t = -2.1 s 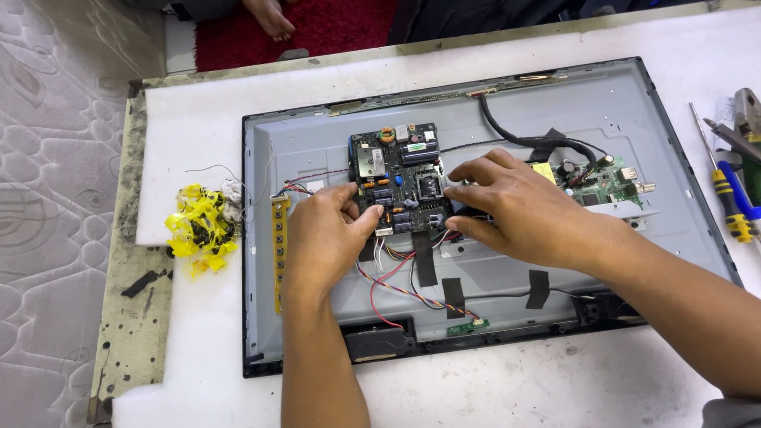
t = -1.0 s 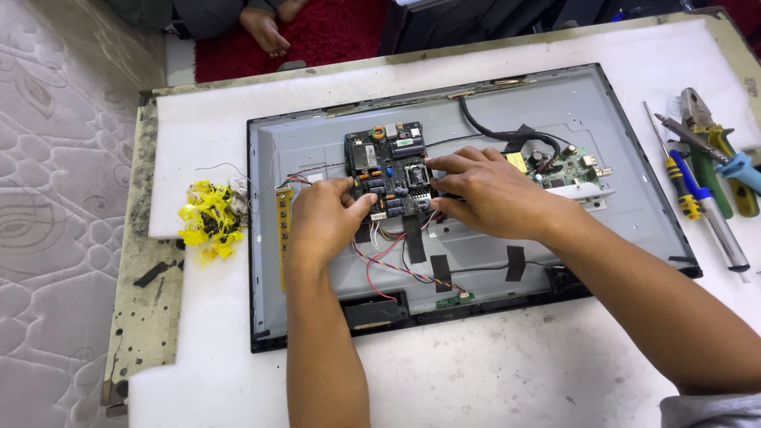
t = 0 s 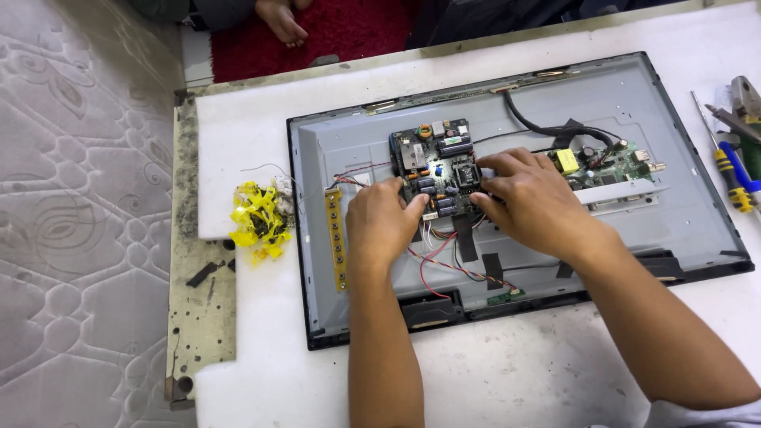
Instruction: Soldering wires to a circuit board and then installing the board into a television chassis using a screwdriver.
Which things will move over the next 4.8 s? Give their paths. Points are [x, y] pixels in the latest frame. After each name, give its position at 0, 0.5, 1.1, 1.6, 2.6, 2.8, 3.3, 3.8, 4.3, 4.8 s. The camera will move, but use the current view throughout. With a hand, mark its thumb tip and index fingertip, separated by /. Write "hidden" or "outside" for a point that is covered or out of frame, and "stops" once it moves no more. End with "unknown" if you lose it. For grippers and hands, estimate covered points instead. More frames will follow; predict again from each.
left hand: [421, 200]/[400, 186] [426, 200]/[402, 185] [419, 205]/[399, 184] [418, 202]/[391, 171] [416, 201]/[396, 175] [416, 200]/[396, 176] [416, 197]/[396, 174] [416, 199]/[394, 169] [419, 203]/[395, 175] [419, 203]/[396, 176]
right hand: [476, 199]/[484, 191] [476, 204]/[483, 192] [481, 206]/[481, 192] [478, 205]/[479, 191] [492, 211]/[484, 189] [496, 206]/[485, 190] [498, 196]/[483, 186] [493, 197]/[479, 181] stops

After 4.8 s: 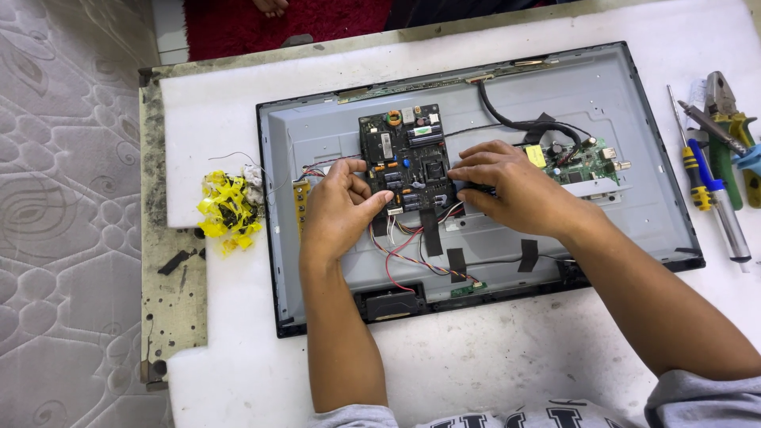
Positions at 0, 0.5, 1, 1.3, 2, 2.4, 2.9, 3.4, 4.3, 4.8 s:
left hand: [388, 197]/[366, 169] [390, 203]/[367, 175] [390, 201]/[367, 175] [390, 202]/[368, 177] [390, 200]/[368, 173] [390, 199]/[368, 173] [388, 198]/[369, 173] [418, 235]/[396, 200] [414, 234]/[393, 196] [404, 226]/[377, 189]
right hand: [459, 193]/[451, 176] [461, 205]/[456, 185] [463, 211]/[457, 201] [454, 205]/[444, 177] [446, 214]/[438, 180] [444, 208]/[437, 176] [437, 207]/[433, 176] [435, 219]/[436, 178] [439, 226]/[439, 178] [439, 224]/[438, 175]

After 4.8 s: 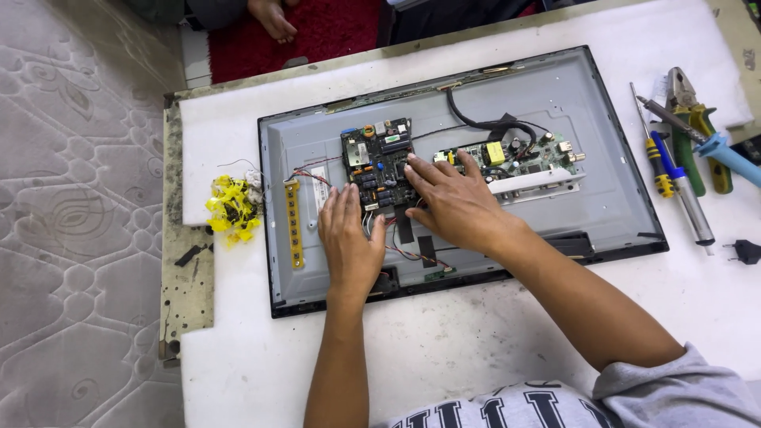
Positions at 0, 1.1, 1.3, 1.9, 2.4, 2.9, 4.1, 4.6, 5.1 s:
right hand: [408, 214]/[407, 171] [428, 135]/[423, 120] [415, 120]/[411, 115] [412, 121]/[412, 119] [415, 124]/[413, 123] [424, 127]/[414, 122] [414, 127]/[400, 128] [417, 128]/[401, 127] [438, 140]/[416, 123]

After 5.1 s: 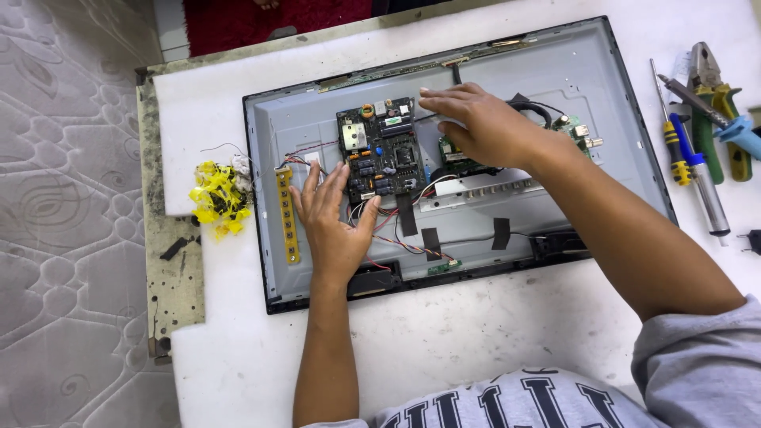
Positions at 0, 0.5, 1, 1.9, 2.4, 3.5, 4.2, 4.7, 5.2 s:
yellow and black screwdriver: [671, 137] [671, 137] [671, 137] [671, 137] [671, 137] [671, 137] [671, 137] [686, 150] [749, 92]
left hand: [380, 200]/[351, 168] [376, 199]/[354, 171] [375, 200]/[353, 170] [400, 262]/[390, 245] [417, 260]/[373, 214] [447, 224]/[436, 195] [462, 195]/[460, 167] [462, 197]/[457, 170] [459, 194]/[427, 153]
right hand: [445, 124]/[420, 105] [453, 163]/[437, 149] [436, 164]/[407, 153] [687, 168]/[689, 167] [742, 153]/[729, 166] outside/[752, 127] [701, 179]/[708, 175] [697, 186]/[715, 174] outside

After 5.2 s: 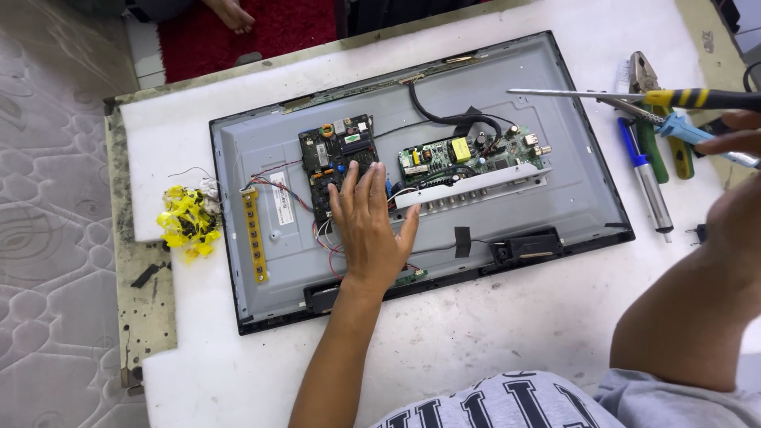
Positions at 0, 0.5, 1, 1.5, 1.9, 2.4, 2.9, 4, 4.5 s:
yellow and black screwdriver: [666, 97] [468, 120] [445, 123] [443, 124] [438, 126] [421, 110] [398, 102] stops
left hand: [418, 205]/[383, 167] [416, 204]/[395, 180] stops
right hand: outside/[749, 106] [497, 109]/[510, 83] [471, 112]/[480, 88] [470, 113]/[476, 89] [465, 113]/[469, 89] [418, 100]/[430, 62] [388, 74]/[383, 38] [372, 70]/[392, 44] [358, 78]/[383, 53]

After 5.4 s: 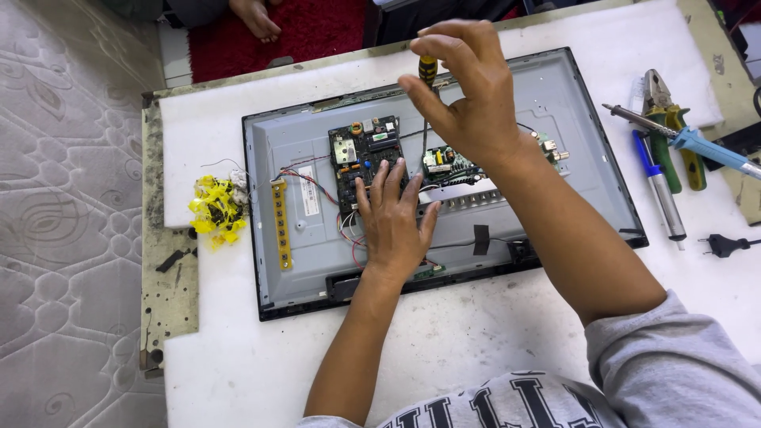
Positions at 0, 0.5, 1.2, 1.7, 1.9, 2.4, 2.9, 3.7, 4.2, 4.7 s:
yellow and black screwdriver: [427, 95] [428, 90] [428, 93] [431, 89] [433, 89] [433, 89] [434, 86] [434, 88] [434, 88] [451, 93]
right hand: [399, 77]/[416, 47] [396, 79]/[421, 42] [425, 61]/[430, 16] [429, 67]/[429, 25] [397, 85]/[423, 46] [396, 90]/[427, 47] [402, 82]/[427, 47] [433, 73]/[426, 34] [399, 89]/[415, 49] [448, 67]/[457, 31]

